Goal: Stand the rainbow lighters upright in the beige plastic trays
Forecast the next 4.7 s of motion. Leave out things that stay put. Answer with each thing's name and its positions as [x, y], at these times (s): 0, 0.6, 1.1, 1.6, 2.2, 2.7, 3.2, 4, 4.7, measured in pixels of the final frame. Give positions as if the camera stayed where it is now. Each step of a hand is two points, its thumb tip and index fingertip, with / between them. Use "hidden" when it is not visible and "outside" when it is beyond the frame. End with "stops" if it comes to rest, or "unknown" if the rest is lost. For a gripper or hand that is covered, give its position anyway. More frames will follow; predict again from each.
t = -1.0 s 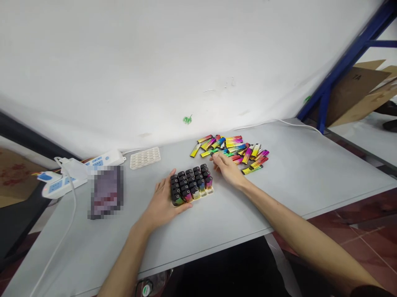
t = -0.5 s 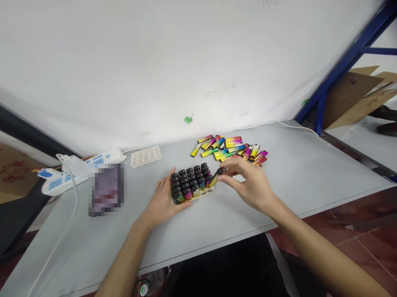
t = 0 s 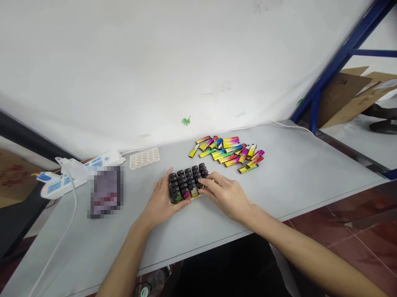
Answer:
beige plastic tray packed with lighters: [189, 188] [190, 187] [190, 187] [190, 187] [190, 187] [190, 187] [190, 187] [191, 187] [174, 187]
red-yellow rainbow lighter: [200, 185] [201, 187] [201, 187] [201, 187] [201, 187] [201, 187] [201, 187] [201, 187] [184, 188]
red-yellow rainbow lighter: [233, 162] [222, 167] [222, 174] [221, 163] [224, 162] [227, 169] [224, 168] [208, 183] [192, 185]
left hand: [188, 199]/[172, 168] [186, 199]/[167, 166] [188, 200]/[169, 167] [189, 201]/[171, 167] [187, 199]/[171, 167] [187, 200]/[171, 167] [187, 202]/[172, 168] [188, 201]/[172, 168] [170, 199]/[154, 169]
right hand: [202, 191]/[201, 184] [219, 169]/[219, 167] [225, 177]/[220, 169] [220, 155]/[214, 168] [222, 156]/[221, 166] [224, 158]/[228, 175] [225, 157]/[221, 175] [209, 184]/[211, 177] [172, 153]/[173, 153]

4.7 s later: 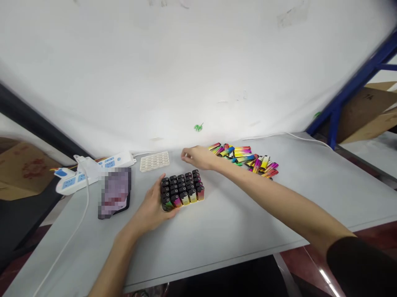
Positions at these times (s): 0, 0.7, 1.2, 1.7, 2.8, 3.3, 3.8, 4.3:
beige plastic tray packed with lighters: [183, 194] [167, 180] [163, 166] stops
beige plastic tray with open slots: [154, 161] [194, 144] [215, 194] [216, 194] [217, 186] [216, 186] [217, 187] [226, 194]
red-yellow rainbow lighter: [192, 196] [174, 182] [169, 166] stops
red-yellow rainbow lighter: [200, 193] [181, 179] [175, 163] stops
blue-yellow rainbow lighter: [246, 158] [246, 158] [246, 158] [242, 157] [246, 162] [245, 169] [246, 169] [236, 173]
left hand: [178, 206]/[164, 173] [166, 192]/[152, 163] [160, 175]/[148, 153] [208, 202]/[205, 190] [213, 205]/[211, 180] [209, 206]/[205, 182] [209, 205]/[204, 183] [214, 211]/[211, 189]
right hand: [183, 158]/[183, 159] [208, 148]/[209, 150] [232, 198]/[231, 198] [249, 159]/[245, 154] [246, 154]/[239, 163] [243, 157]/[246, 176] [244, 157]/[245, 177] [235, 166]/[228, 175]

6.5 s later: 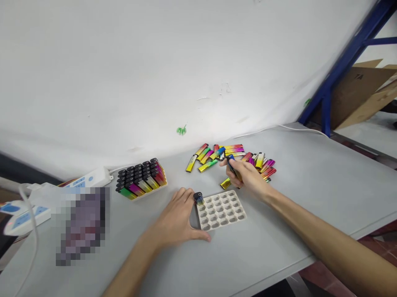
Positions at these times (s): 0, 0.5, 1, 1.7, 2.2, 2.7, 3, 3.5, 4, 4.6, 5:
beige plastic tray with open slots: [220, 210] [216, 203] [214, 199] [214, 201] [221, 208] [221, 208] [219, 209] [219, 209] [220, 211] stops
blue-yellow rainbow lighter: [233, 168] [232, 170] [241, 169] [236, 169] [212, 188] [207, 197] stops
blue-yellow rainbow lighter: [218, 153] [218, 153] [218, 153] [218, 153] [218, 153] [218, 153] [221, 153] [233, 154] [226, 163] [233, 170] [232, 173]
left hand: [215, 243]/[201, 206] [212, 233]/[197, 200] [211, 224]/[195, 200] [211, 230]/[195, 203] [210, 211]/[203, 203] [208, 200]/[203, 205] [207, 202]/[201, 205] [208, 204]/[200, 206] stops
right hand: [229, 159]/[222, 164] [229, 161]/[228, 168] [237, 156]/[243, 176] [236, 154]/[232, 173] [213, 188]/[216, 182] [217, 170]/[210, 170] [226, 152]/[219, 149] [232, 144]/[231, 152] [220, 163]/[220, 164] [229, 158]/[235, 179] [228, 161]/[236, 180]

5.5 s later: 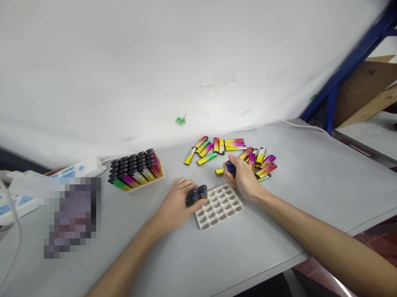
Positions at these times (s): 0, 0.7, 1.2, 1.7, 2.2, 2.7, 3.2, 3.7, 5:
beige plastic tray with open slots: [218, 207] [218, 207] [216, 208] [213, 208] [201, 201] [205, 205] stops
blue-yellow rainbow lighter: [194, 196] [194, 196] [193, 196] [189, 194] [179, 189] [181, 194] stops
blue-yellow rainbow lighter: [203, 193] [203, 193] [202, 193] [198, 191] [188, 185] [191, 190] stops
blue-yellow rainbow lighter: [226, 172] [213, 182] [210, 186] [209, 190] [198, 183] [201, 187] stops
green-yellow rainbow lighter: [221, 172] [221, 172] [221, 172] [221, 172] [225, 169] [238, 164] [230, 161] [236, 166] [226, 167]
left hand: [207, 198]/[198, 202] [206, 199]/[199, 201] [203, 198]/[197, 202] [200, 196]/[194, 200] [191, 189]/[185, 191] [195, 191]/[186, 192] [198, 194]/[188, 194] [197, 195]/[190, 197] [197, 195]/[189, 198]

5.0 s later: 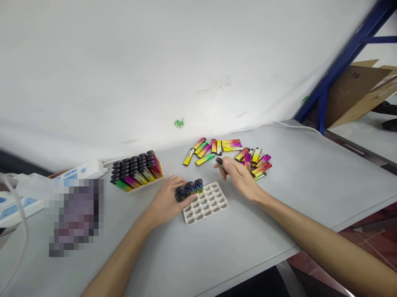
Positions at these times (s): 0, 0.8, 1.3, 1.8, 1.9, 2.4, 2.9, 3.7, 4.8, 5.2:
green-yellow rainbow lighter: [222, 166] [211, 183] stops
green-yellow rainbow lighter: [259, 176] [259, 176] [258, 180] [258, 184] [258, 182] [259, 187] [220, 160] [237, 164] [217, 177] [217, 180]
left hand: [196, 194]/[188, 197] [199, 197]/[192, 199] [198, 196]/[191, 199] [197, 197]/[190, 198] [197, 197]/[190, 198] [196, 197]/[190, 198] [196, 198]/[189, 198] [196, 196]/[189, 198] [195, 206]/[183, 201] [194, 205]/[183, 202]
right hand: [223, 161]/[219, 172] [209, 186]/[210, 177] [236, 175]/[238, 175] [249, 186]/[261, 185] [248, 185]/[261, 179] [255, 188]/[256, 186] [219, 151]/[213, 165] [235, 151]/[238, 173] [220, 176]/[217, 172] [220, 184]/[218, 177]

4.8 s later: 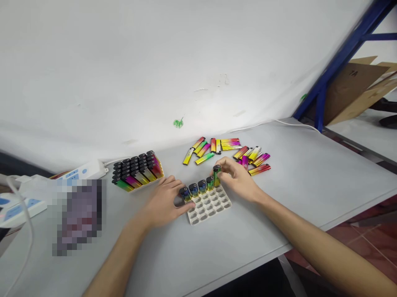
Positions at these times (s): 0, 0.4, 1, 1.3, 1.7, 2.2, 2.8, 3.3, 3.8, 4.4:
green-yellow rainbow lighter: [205, 158] [205, 158] [205, 158] [205, 158] [205, 158] [210, 160] [228, 154] [235, 162] [236, 161] [226, 185]
left hand: [196, 204]/[183, 200] [194, 203]/[183, 200] [194, 204]/[184, 201] [194, 204]/[184, 201] [194, 210]/[185, 199] [199, 230]/[187, 194] [199, 227]/[189, 194] stops
right hand: [219, 175]/[216, 171] [220, 182]/[217, 175] [222, 184]/[216, 175] [221, 183]/[215, 174] [224, 160]/[214, 153] [216, 164]/[218, 159] [229, 144]/[227, 157] [232, 146]/[238, 164] [233, 146]/[237, 165] [225, 181]/[228, 176]

